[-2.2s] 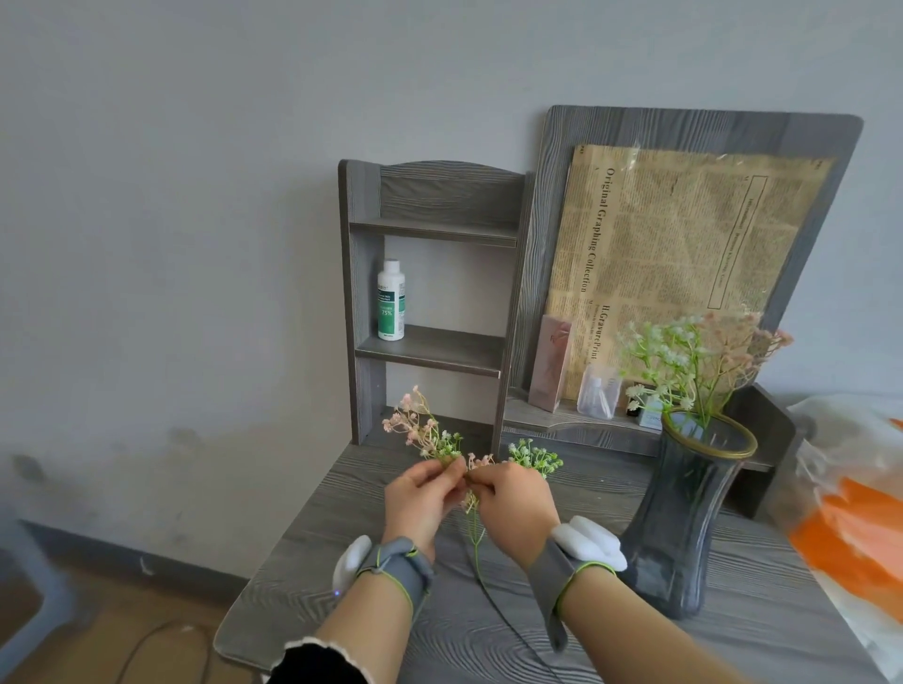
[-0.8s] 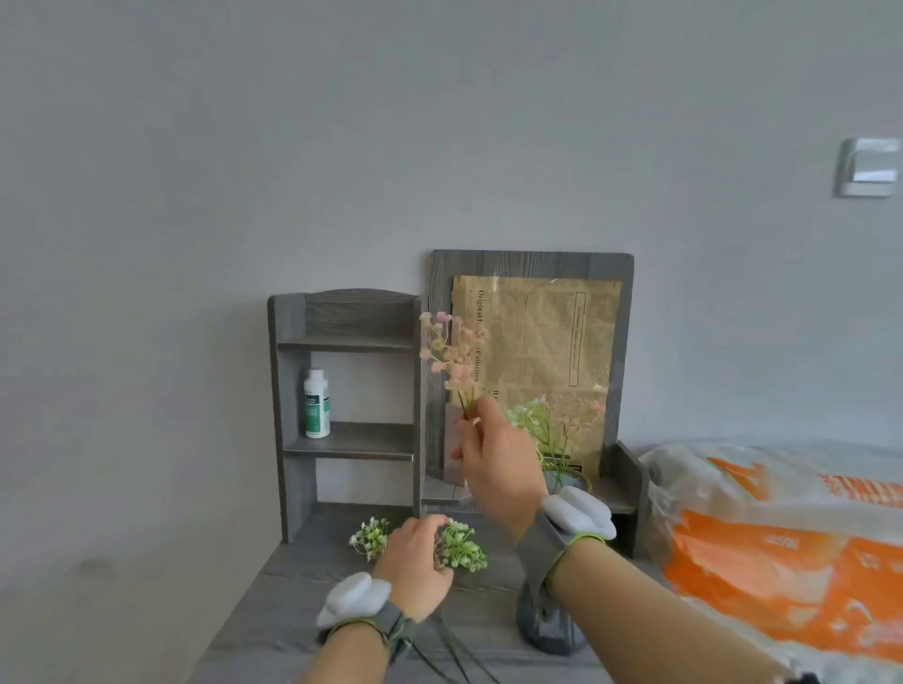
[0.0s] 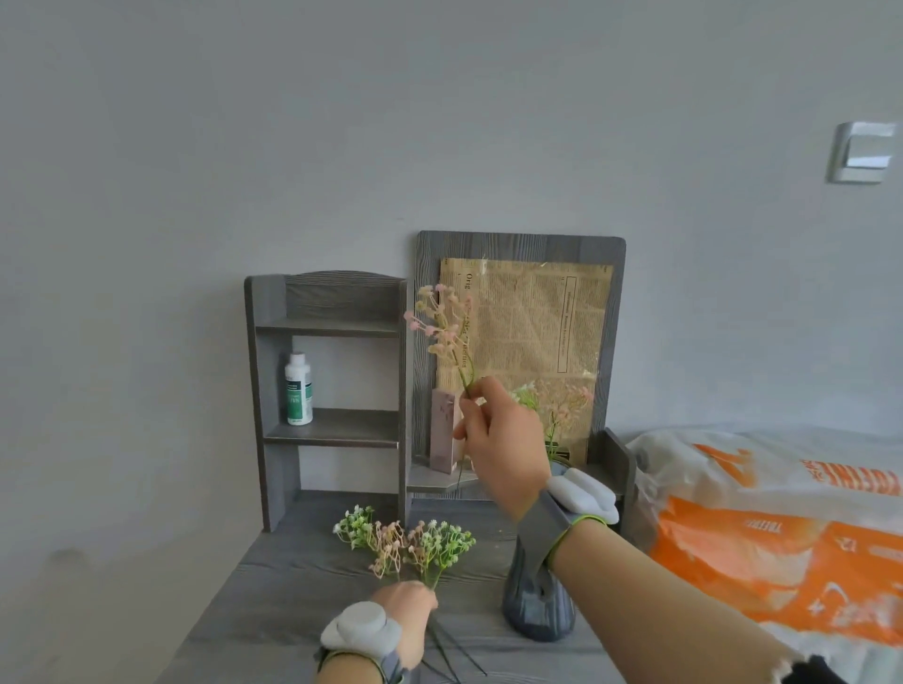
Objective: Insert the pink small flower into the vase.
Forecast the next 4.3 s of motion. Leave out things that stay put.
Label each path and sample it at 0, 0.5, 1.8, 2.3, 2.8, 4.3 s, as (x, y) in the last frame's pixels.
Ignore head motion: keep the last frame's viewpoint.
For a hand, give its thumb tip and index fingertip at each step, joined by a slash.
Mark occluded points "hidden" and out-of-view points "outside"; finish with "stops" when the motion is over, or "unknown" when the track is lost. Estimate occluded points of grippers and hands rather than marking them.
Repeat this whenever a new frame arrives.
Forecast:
pink flower sprig: (453, 344) (500, 321) (617, 326) (591, 378) (595, 397) (598, 447)
left hand: (405, 627)/(427, 596) (428, 598)/(444, 575) (543, 434)/(492, 419) (515, 428)/(510, 434) (541, 438)/(499, 418) (511, 432)/(506, 420)
right hand: (465, 397)/(460, 406) (506, 385)/(501, 392) (604, 378)/(598, 384) (580, 428)/(577, 435) (562, 431)/(572, 445) (549, 473)/(555, 460)

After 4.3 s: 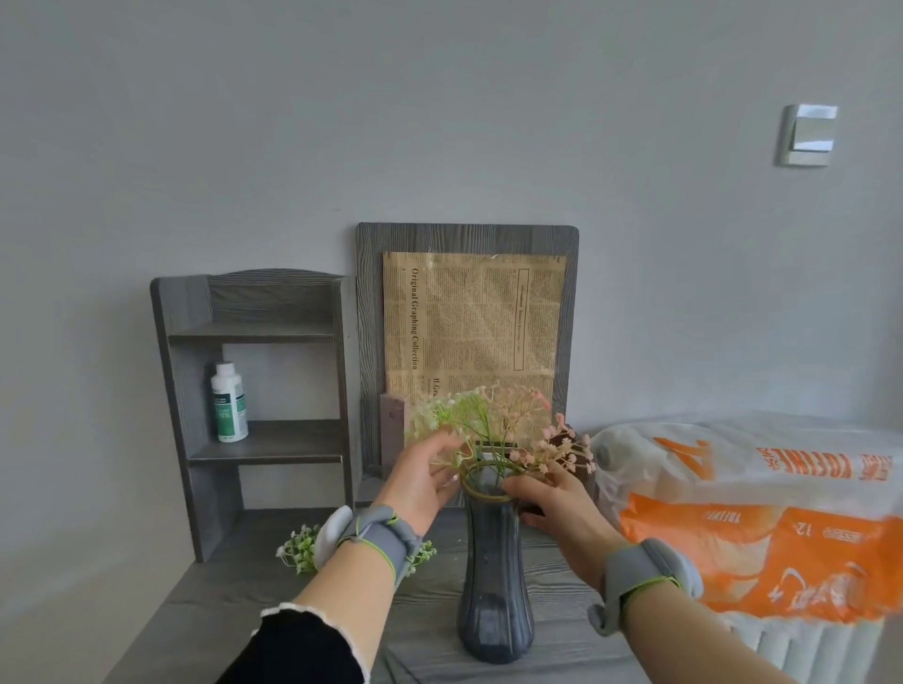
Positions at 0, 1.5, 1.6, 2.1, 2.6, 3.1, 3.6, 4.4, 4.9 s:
pink flower sprig: (550, 454) (545, 432) (548, 431) (547, 420) stops
left hand: (459, 441)/(455, 428) (464, 472)/(466, 472) (465, 473)/(465, 471) (444, 494)/(454, 486) (384, 556)/(395, 548) (393, 591)/(405, 581) (368, 589)/(383, 580) (288, 623)/(301, 602) (351, 609)/(335, 629)
right hand: (499, 485)/(507, 470) (503, 447)/(511, 479) (502, 446)/(509, 478) (499, 476)/(502, 483) (477, 558)/(508, 509) (485, 534)/(505, 491) (500, 554)/(518, 523) (386, 612)/(381, 611) (390, 643)/(380, 624)

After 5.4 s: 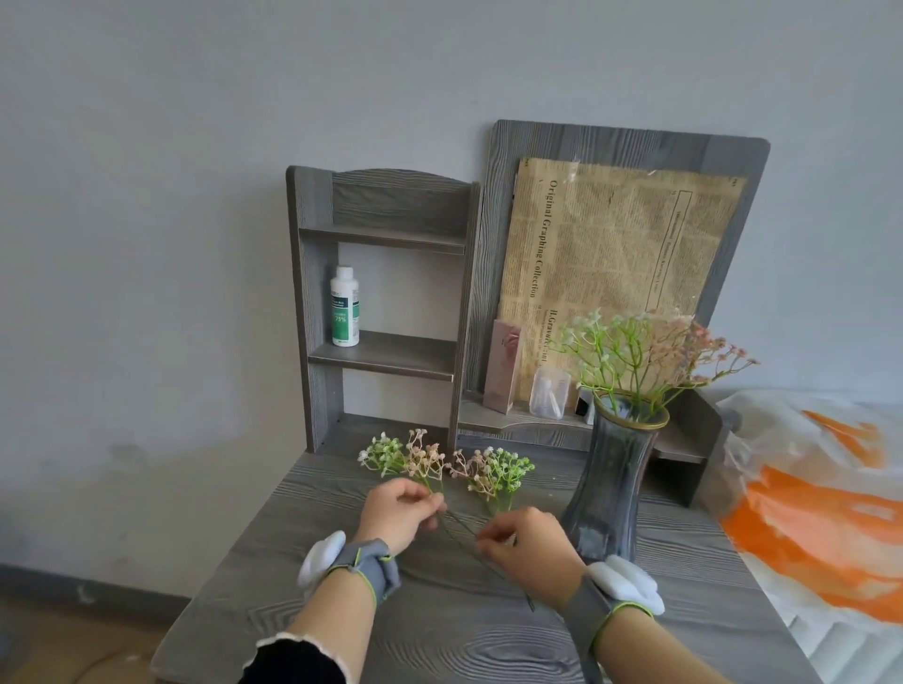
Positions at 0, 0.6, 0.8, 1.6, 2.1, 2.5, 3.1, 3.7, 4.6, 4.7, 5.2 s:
pink flower sprig: (426, 465) (438, 471) (447, 471) (455, 432) (463, 414) (462, 395) (601, 261) (821, 232) (695, 357) (692, 358) (674, 357)
left hand: (441, 495)/(434, 501) (442, 485)/(436, 475) (435, 498)/(425, 477) (444, 497)/(425, 473) (488, 469)/(496, 458) (496, 450)/(504, 437) (544, 401)/(543, 384) (580, 415)/(583, 408) (575, 449)/(578, 439) (573, 452)/(574, 443) (569, 457)/(574, 447)
right hand: (476, 542)/(471, 539) (482, 526)/(466, 526) (484, 512)/(479, 517) (515, 471)/(502, 464) (503, 496)/(491, 493) (514, 473)/(494, 471) (596, 370)/(587, 369) (712, 310)/(710, 312) (669, 368)/(711, 370) (688, 375)/(701, 382) (683, 378)/(692, 394)

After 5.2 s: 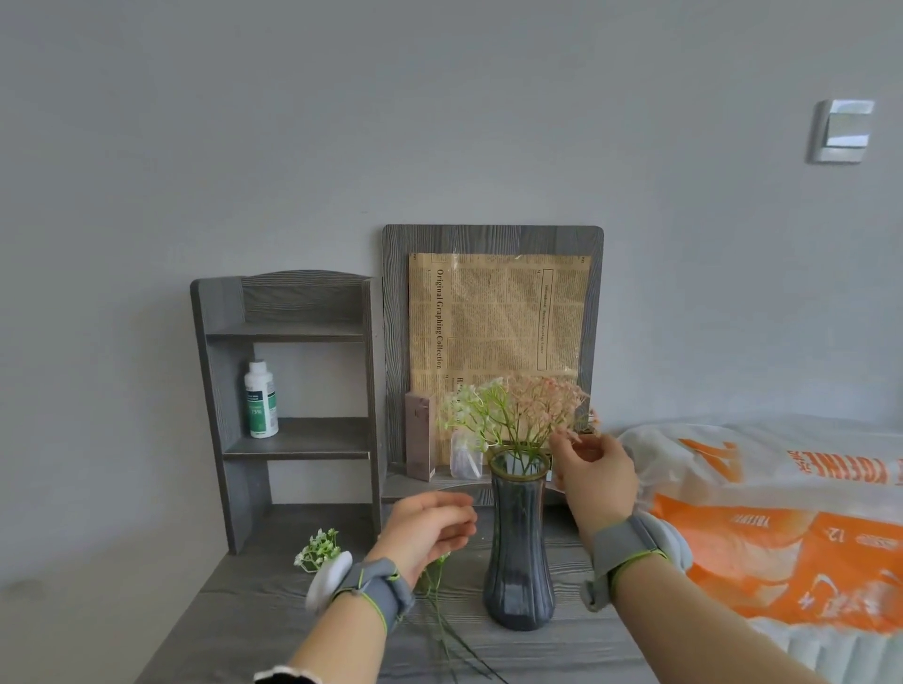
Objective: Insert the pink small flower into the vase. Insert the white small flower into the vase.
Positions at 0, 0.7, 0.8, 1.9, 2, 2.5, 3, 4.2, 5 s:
white flower sprig: (320, 551) (320, 551) (320, 551) (320, 551) (320, 551) (305, 552) (308, 455) (459, 347) (484, 404)
left hand: (472, 516)/(476, 505) (466, 518)/(470, 508) (460, 520)/(465, 511) (371, 633)/(382, 618) (372, 628)/(383, 616) (370, 579)/(369, 610) (358, 491)/(365, 498) (490, 402)/(483, 405) (483, 388)/(477, 372)
right hand: (556, 428)/(569, 441) (548, 448)/(574, 461) (548, 459)/(561, 476) (420, 642)/(421, 626) (423, 638)/(434, 620) (437, 612)/(432, 617) (459, 627)/(452, 637) (548, 559)/(553, 558) (523, 551)/(548, 501)

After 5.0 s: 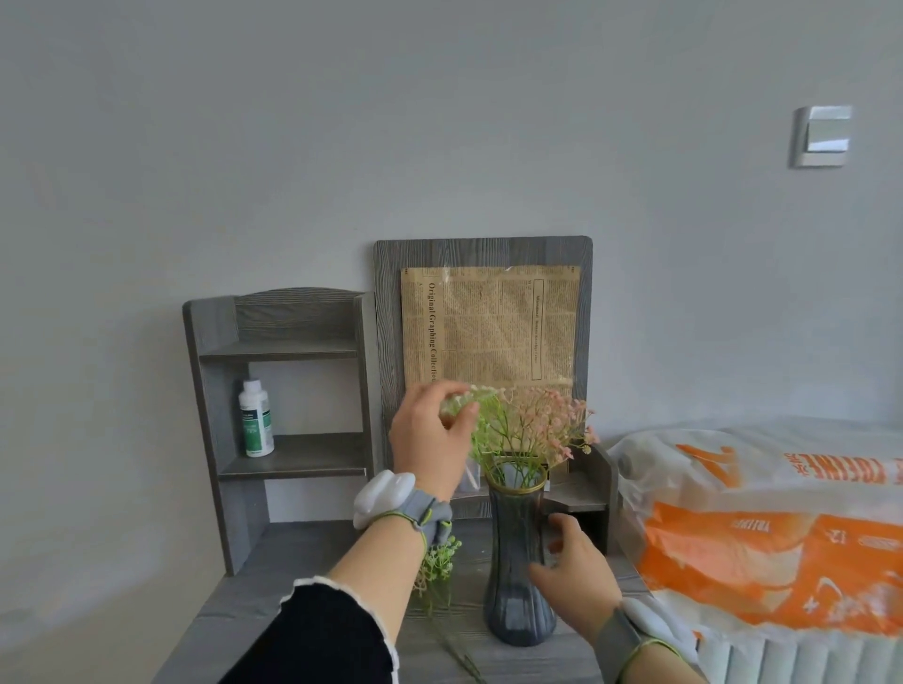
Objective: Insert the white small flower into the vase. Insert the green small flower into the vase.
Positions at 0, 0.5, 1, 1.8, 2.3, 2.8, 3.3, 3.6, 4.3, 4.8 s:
green flower sprig with white buds: (437, 566) (437, 566) (437, 566) (437, 566) (437, 566) (437, 566) (437, 566) (437, 566) (437, 566) (419, 552)
dusty pink flower sprig: (407, 568) (407, 568) (407, 568) (407, 568) (407, 568) (407, 568) (407, 568) (407, 568) (407, 568) (387, 571)
left hand: (476, 401)/(470, 386) (475, 429)/(465, 414) (457, 426)/(431, 400) (489, 454)/(486, 478) (493, 470)/(488, 467) (437, 489)/(446, 482) (396, 599)/(408, 593) (408, 631)/(422, 624) stops
right hand: (522, 564)/(546, 513) (493, 545)/(530, 500) (495, 535)/(523, 498) (533, 457)/(527, 461) (534, 474)/(532, 467) (536, 499)/(545, 485) (502, 597)/(494, 601) (469, 638)/(461, 641) (473, 645)/(460, 641) (468, 617)/(453, 601)

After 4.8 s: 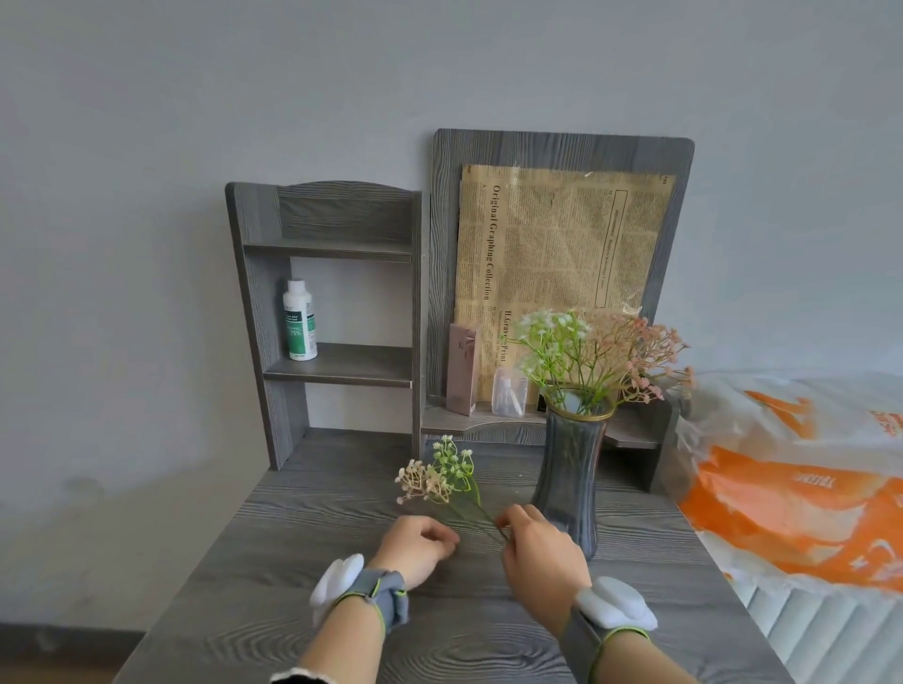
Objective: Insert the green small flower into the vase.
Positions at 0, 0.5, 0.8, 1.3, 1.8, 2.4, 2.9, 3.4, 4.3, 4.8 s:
green flower sprig with white buds: (457, 470) (422, 479) (430, 477) (441, 457) (451, 439) (456, 418) (460, 394) (508, 373) (564, 338) (558, 348)
dusty pink flower sprig: (425, 484) (398, 499) (397, 497) (395, 502) (404, 502) (419, 499) (440, 494) stops
left hand: (454, 542)/(460, 538) (445, 511)/(455, 532) (432, 502)/(451, 525) (425, 503)/(450, 528) (435, 500)/(449, 541) (496, 468)/(498, 461) (494, 418)/(491, 435) (524, 430)/(524, 421) (586, 355)/(566, 360) (585, 382)/(595, 384)
right hand: (510, 534)/(495, 518) (496, 535)/(490, 530) (499, 545)/(488, 528) (508, 510)/(502, 509) (511, 506)/(510, 506) (521, 491)/(516, 489) (511, 492)/(516, 486) (512, 488)/(528, 496) (599, 462)/(609, 506) (595, 377)/(605, 319)

